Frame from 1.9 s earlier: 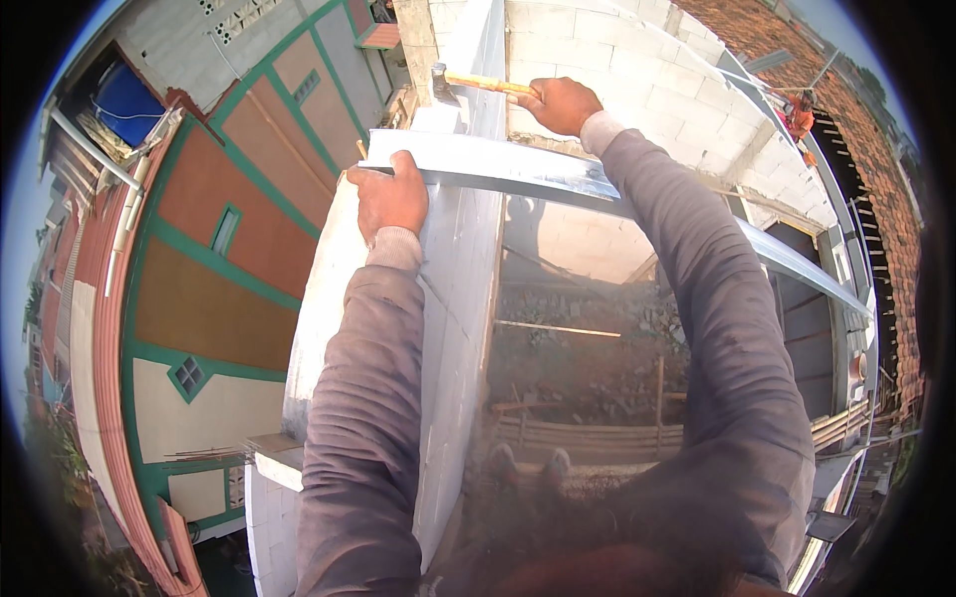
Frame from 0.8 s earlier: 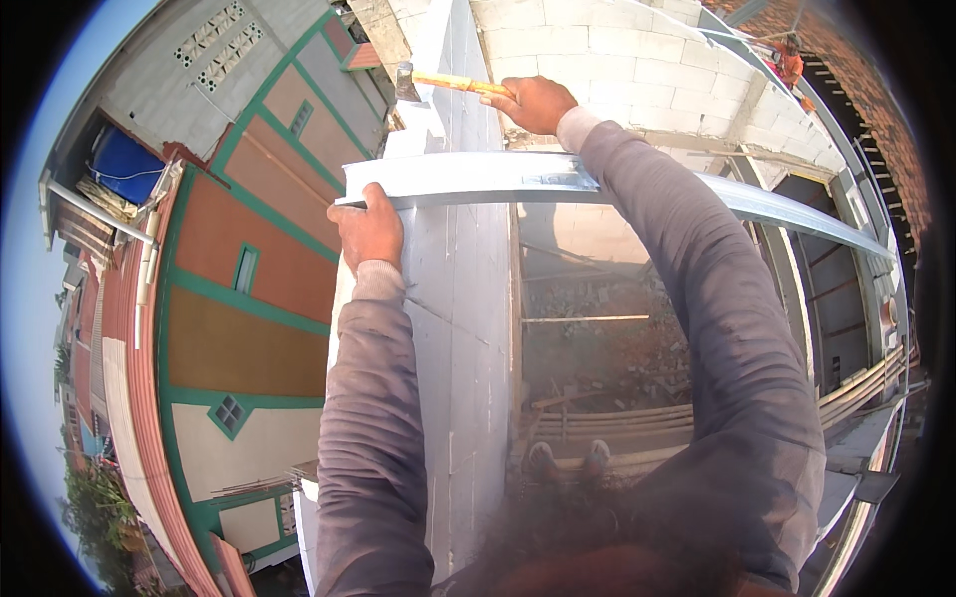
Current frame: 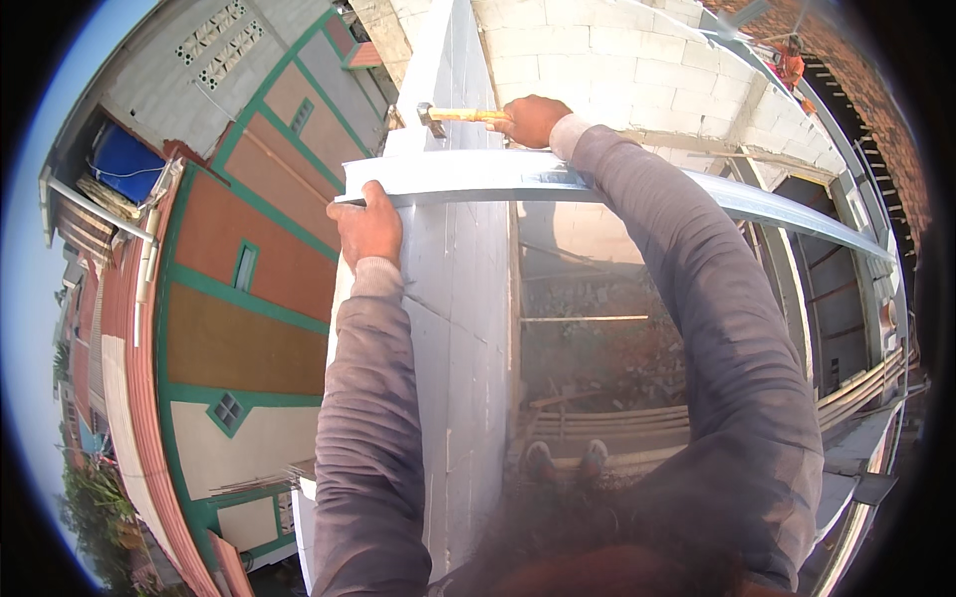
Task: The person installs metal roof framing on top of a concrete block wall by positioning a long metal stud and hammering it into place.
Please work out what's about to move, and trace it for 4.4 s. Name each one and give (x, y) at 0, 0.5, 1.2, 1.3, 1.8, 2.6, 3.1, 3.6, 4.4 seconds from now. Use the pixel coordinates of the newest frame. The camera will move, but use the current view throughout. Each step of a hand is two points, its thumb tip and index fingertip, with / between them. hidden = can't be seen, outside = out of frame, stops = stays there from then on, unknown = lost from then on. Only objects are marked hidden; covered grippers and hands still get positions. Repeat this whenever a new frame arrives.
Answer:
hatchet hammer with yellow wooden handle: (463, 115) (472, 115) (463, 116) (454, 101) (539, 44) (643, 183) (642, 110) (612, 103) (605, 115)
long silver metal stud: (575, 178) (583, 177) (591, 182) (589, 181) (625, 183) (600, 175) (611, 118) (600, 120) (596, 134)
left hand: (370, 189)/(345, 209) (372, 187)/(346, 208) (371, 184)/(348, 206) (367, 186)/(345, 208) (373, 186)/(347, 205) (372, 184)/(350, 205) (365, 167)/(337, 196) (370, 170)/(350, 194) (368, 176)/(351, 193)
right hand: (491, 124)/(517, 125) (503, 121)/(526, 123) (493, 123)/(519, 124) (487, 119)/(513, 122) (571, 107)/(571, 120) (661, 208)/(672, 180) (662, 147)/(673, 132) (644, 145)/(645, 123) (627, 148)/(628, 130)

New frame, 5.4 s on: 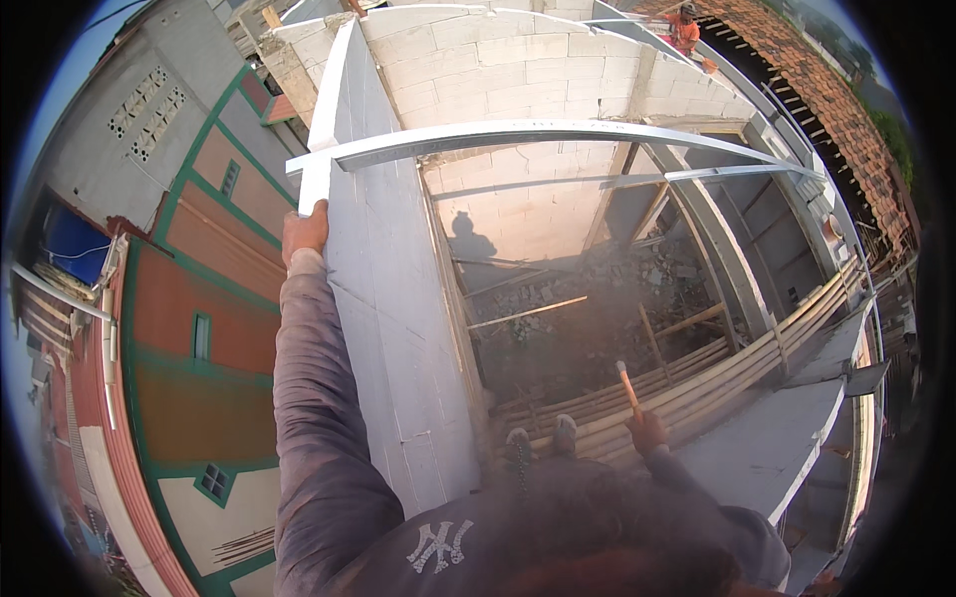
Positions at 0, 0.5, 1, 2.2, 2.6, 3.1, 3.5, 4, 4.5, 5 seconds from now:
hatchet hammer with yellow wooden handle: (630, 393) (747, 471) (799, 493) (789, 506) (787, 501) (769, 515) (787, 502) (791, 503) stops
left hand: (324, 202)/(294, 216) (323, 198)/(287, 192) (306, 206)/(285, 191) (306, 275)/(278, 257) (312, 273)/(284, 259) (345, 275)/(301, 263) (323, 273)/(284, 274) (332, 263)/(287, 275) (319, 260)/(278, 271) (324, 267)/(281, 266)
right hand: (628, 419)/(635, 421) (720, 478)/(715, 487) (767, 502)/(766, 510) (768, 512)/(769, 521) (763, 514)/(766, 521) (749, 529)/(751, 534) (765, 518)/(767, 526) (768, 515)/(766, 521) (770, 510)/(771, 518) (774, 504)/(777, 514)

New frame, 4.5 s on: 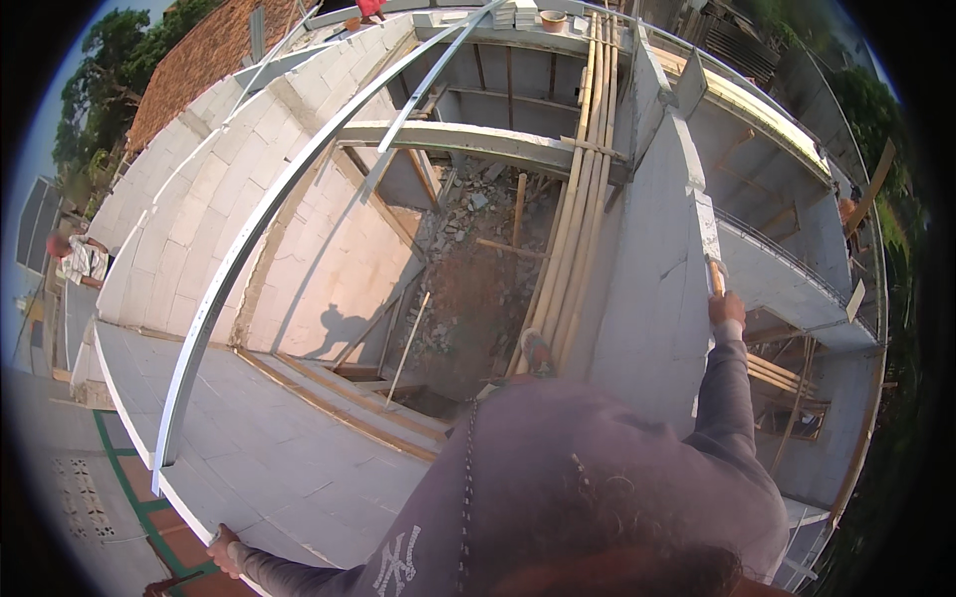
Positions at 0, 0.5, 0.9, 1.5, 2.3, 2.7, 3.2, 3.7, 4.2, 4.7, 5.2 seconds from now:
long silver metal stud: (261, 216) (261, 216) (261, 216) (261, 216) (197, 277) (254, 291) (356, 312) (401, 282) (430, 278) (481, 242) (533, 252)
left hand: (220, 527)/(215, 551) (226, 527)/(214, 546) (231, 532)/(210, 544) (229, 532)/(216, 552) (230, 533)/(222, 553) (215, 547)/(217, 543) (204, 546)/(202, 541) outside/(287, 568) (363, 563)/(367, 564) (436, 451)/(435, 455) (521, 353)/(511, 358)
right hand: (712, 297)/(724, 296) (707, 292)/(724, 291) (590, 225)/(604, 212) (211, 328)/(239, 332) (157, 330)/(174, 331) (191, 368)/(182, 374) (302, 435)/(274, 416) (362, 442)/(311, 422) (418, 348)/(381, 339) (471, 276)/(465, 284) (531, 365)/(532, 368)

